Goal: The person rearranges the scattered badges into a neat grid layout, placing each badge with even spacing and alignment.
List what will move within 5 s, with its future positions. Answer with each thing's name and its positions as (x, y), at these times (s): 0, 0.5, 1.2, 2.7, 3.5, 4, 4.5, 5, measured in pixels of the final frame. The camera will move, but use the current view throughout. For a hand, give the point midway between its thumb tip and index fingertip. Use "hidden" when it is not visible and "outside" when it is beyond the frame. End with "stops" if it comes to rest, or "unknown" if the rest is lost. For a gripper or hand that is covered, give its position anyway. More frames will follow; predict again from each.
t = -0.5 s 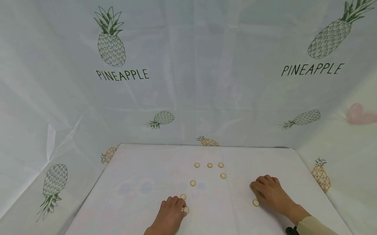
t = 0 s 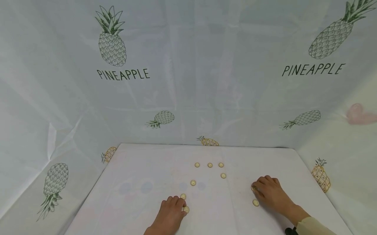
round gold badge: (254, 189) hidden hidden (251, 187) (237, 179) (224, 176) (213, 174) (211, 174)
right hand: (257, 193) (257, 192) (256, 192) (257, 189) (241, 180) (228, 178) (217, 176) (214, 176)

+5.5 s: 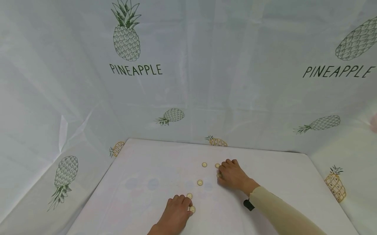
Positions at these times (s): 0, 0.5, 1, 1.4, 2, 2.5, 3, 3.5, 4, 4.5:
round gold badge: (200, 182) (200, 182) (200, 182) (200, 182) (200, 183) (200, 183) (200, 183) (201, 179) (206, 175) (205, 174)
right hand: (222, 177) (222, 178) (214, 176) (204, 183) (202, 185) (202, 185) (202, 186) (204, 181) (208, 178) (207, 177)

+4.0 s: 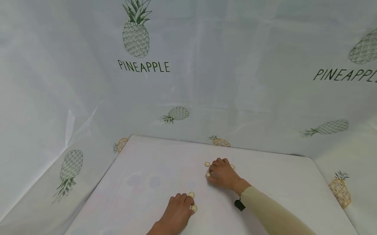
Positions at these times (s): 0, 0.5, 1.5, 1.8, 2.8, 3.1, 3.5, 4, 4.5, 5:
right hand: (211, 178) (210, 177) (210, 178) (211, 176) (239, 182) (251, 188) (266, 203) (269, 212) stops

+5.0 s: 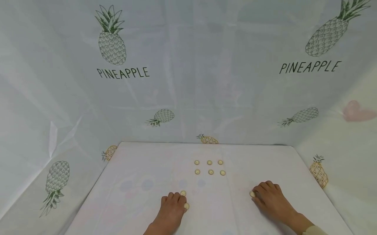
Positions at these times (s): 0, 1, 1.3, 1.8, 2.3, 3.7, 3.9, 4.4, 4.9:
round gold badge: (253, 194) (250, 194) (247, 191) (236, 186) (226, 184) stops
right hand: (256, 199) (255, 197) (251, 194) (239, 188) (230, 188) (227, 186) stops

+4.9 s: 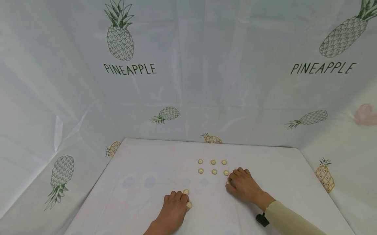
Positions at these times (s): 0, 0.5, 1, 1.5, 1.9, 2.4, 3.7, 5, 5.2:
round gold badge: (186, 192) (186, 192) (186, 192) (186, 192) (187, 191) (189, 189) (216, 183) stops
right hand: (232, 186) (226, 183) (197, 188) (187, 193) (189, 193) (190, 192) (220, 185) stops

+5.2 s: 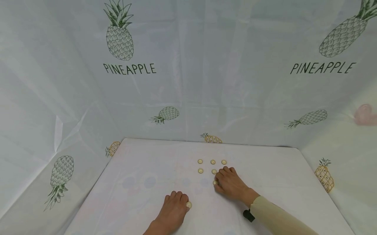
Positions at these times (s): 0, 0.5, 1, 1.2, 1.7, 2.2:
round gold badge: (188, 204) (189, 205) (190, 203) (192, 193) (198, 180) hidden
left hand: (188, 212) (188, 211) (188, 207) (191, 197) (197, 184) unknown

